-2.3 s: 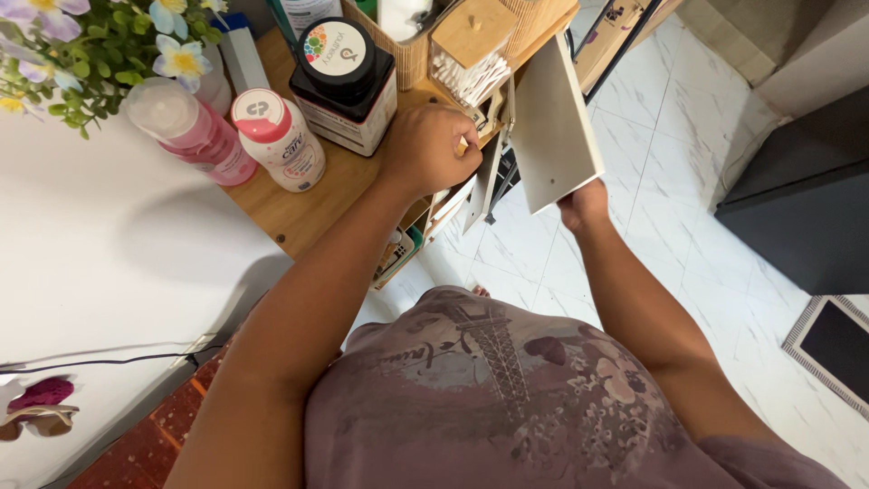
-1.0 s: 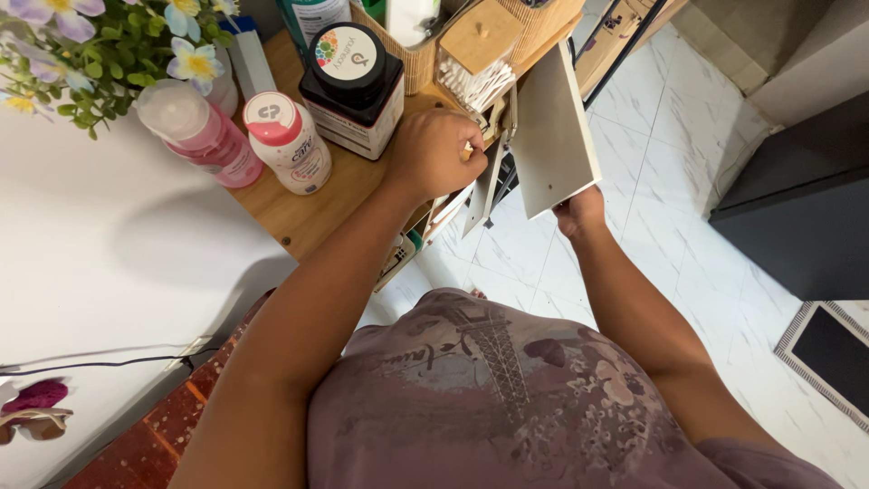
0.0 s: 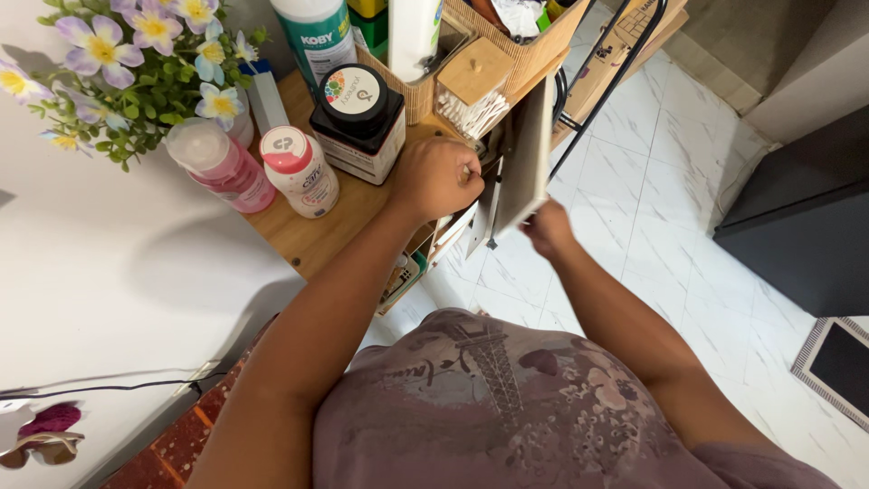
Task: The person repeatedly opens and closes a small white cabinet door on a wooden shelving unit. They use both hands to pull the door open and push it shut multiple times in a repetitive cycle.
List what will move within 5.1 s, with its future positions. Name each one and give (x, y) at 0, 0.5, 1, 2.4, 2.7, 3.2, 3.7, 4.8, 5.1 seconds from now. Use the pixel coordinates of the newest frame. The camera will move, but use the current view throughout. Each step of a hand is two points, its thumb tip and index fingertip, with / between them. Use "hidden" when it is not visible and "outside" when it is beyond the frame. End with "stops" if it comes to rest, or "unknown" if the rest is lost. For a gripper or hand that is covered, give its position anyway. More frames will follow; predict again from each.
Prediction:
white cabinet door with wooden knob: (525, 156) (535, 154) (511, 127) (516, 128) (539, 151) (526, 155) (517, 126) stops
right hand: (532, 192)/(524, 192) (544, 192)/(534, 193) (484, 184)/(477, 185) (493, 189)/(485, 188) (551, 189)/(543, 188) (533, 190)/(523, 190) (494, 189)/(485, 185) (480, 195)/(474, 186) (493, 188)/(487, 188)

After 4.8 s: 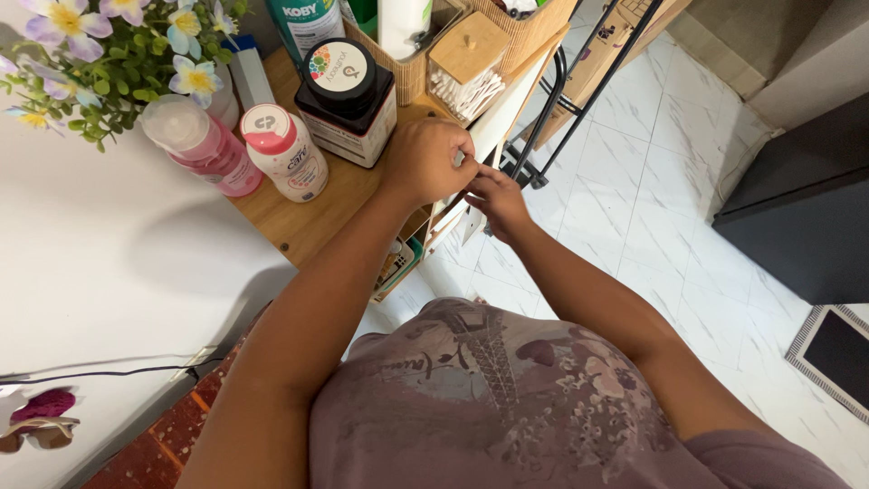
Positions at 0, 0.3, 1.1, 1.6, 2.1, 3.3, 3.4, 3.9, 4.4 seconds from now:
white cabinet door with wooden knob: (505, 111) (512, 109) (513, 141) (511, 105) stops
white cabinet door with wooden knob: (472, 221) (472, 221) (472, 221) (492, 157) (512, 161) (496, 154) (506, 161) (512, 151) hidden
left hand: (471, 160)/(464, 159) (469, 159)/(462, 160) (470, 157)/(463, 160) (467, 159)/(460, 159) (468, 157)/(462, 160) (474, 151)/(471, 150) (476, 154)/(469, 154) (478, 149)/(469, 150) (483, 136)/(473, 138)
right hand: (476, 180)/(470, 171) (489, 174)/(484, 173) (514, 180)/(509, 178) (490, 174)/(483, 173) (525, 213)/(530, 194) (476, 242)/(476, 226) (493, 241)/(498, 227) (483, 234)/(494, 209) (448, 225)/(450, 221)

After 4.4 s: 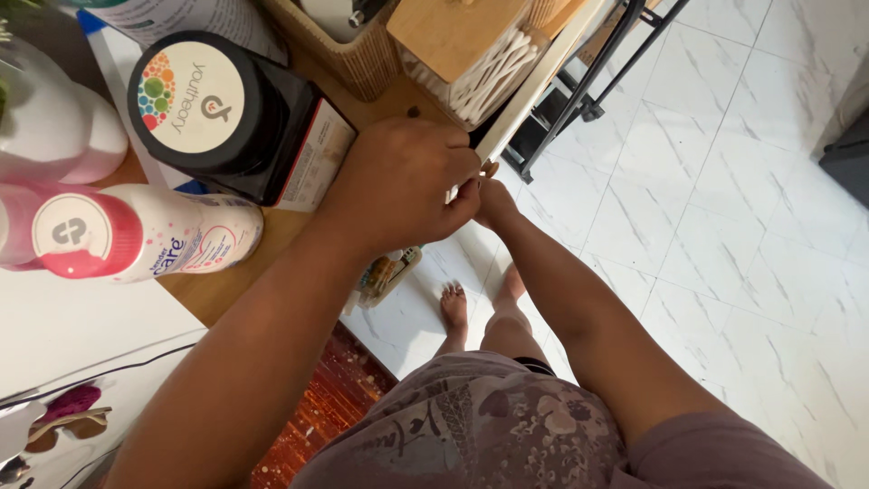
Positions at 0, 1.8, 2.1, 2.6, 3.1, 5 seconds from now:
white cabinet door with wooden knob: hidden (522, 139) (506, 138) (471, 147) (528, 143) (523, 128)
left hand: (472, 182)/(457, 183) (423, 130)/(405, 115) (403, 186)/(381, 122) unknown
right hand: (464, 201)/(467, 195) (538, 181)/(536, 183) (509, 177)/(503, 174) (432, 180)/(430, 175) (535, 176)/(529, 178) (436, 150)/(444, 141)

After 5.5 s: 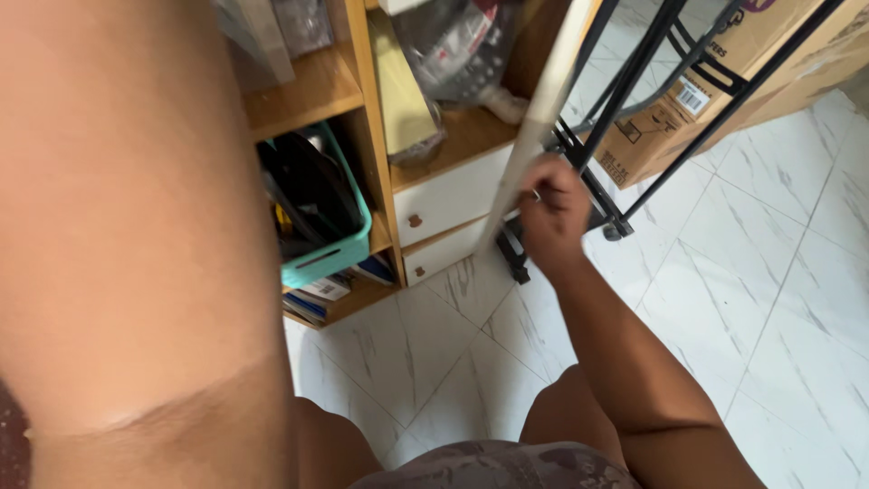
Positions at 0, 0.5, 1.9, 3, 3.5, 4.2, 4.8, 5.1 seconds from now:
white cabinet door with wooden knob: (546, 109) (519, 58) (504, 57) (500, 58) (556, 89) (509, 73) (574, 97) (648, 101)
right hand: (524, 192)/(524, 186) (510, 141)/(511, 138) (474, 91)/(467, 100) (484, 96)/(476, 103) (560, 118)/(546, 117) (514, 94)/(504, 111) (583, 129)/(575, 119) (673, 128)/(656, 117)

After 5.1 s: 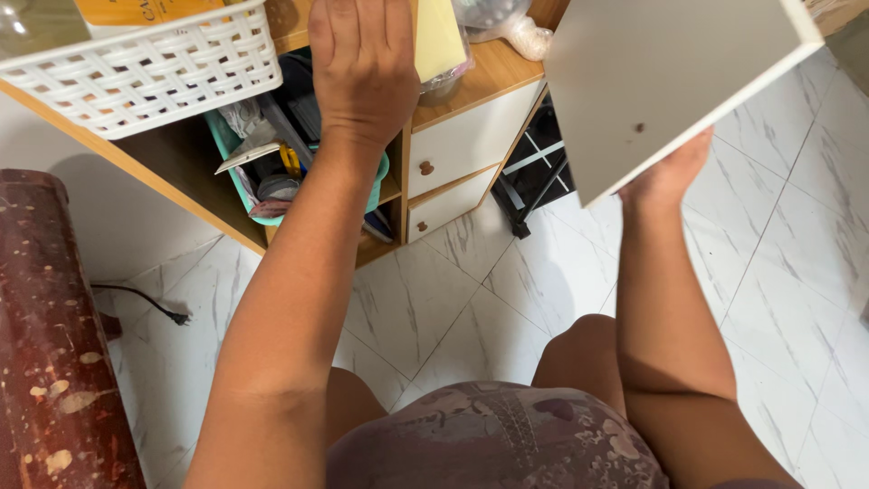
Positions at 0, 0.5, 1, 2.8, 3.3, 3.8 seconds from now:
white cabinet door with wooden knob: (659, 75) (500, 20) (606, 77) (635, 81) (532, 36) (653, 80)
left hand: (380, 34)/outside (381, 36)/outside (379, 38)/outside (372, 33)/(383, 22) (375, 32)/outside (365, 36)/(375, 19)
right hand: (684, 102)/(667, 92) (469, 34)/(456, 46) (621, 92)/(604, 85) (658, 86)/(636, 89) (454, 23)/(439, 23) (688, 92)/(666, 84)

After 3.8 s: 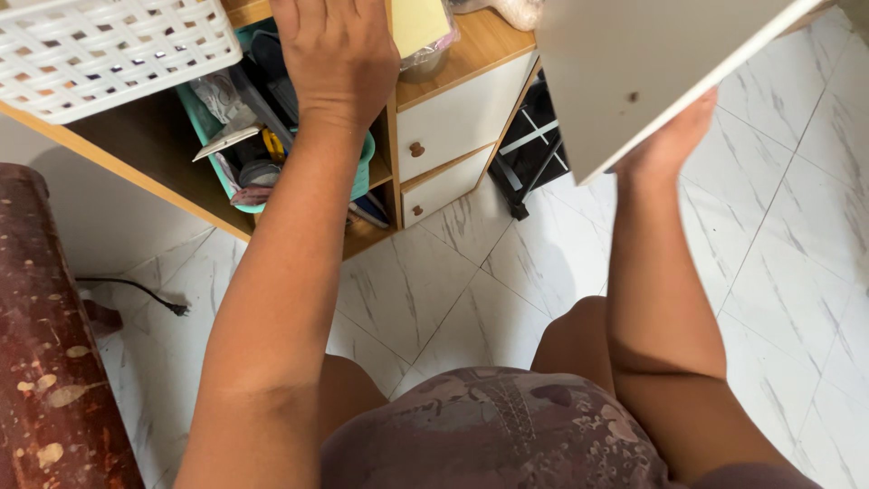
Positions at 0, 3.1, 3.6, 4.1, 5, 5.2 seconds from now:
white cabinet door with wooden knob: (649, 57) (492, 30) (486, 21) (653, 58) (585, 58) (664, 57)
left hand: (350, 20)/(359, 1) (355, 22)/(360, 10) (358, 23)/outside stops
right hand: (685, 67)/(663, 60) (518, 42)/(502, 62) (505, 35)/(490, 53) (677, 60)/(660, 57) (598, 62)/(585, 66) (694, 63)/(678, 52)

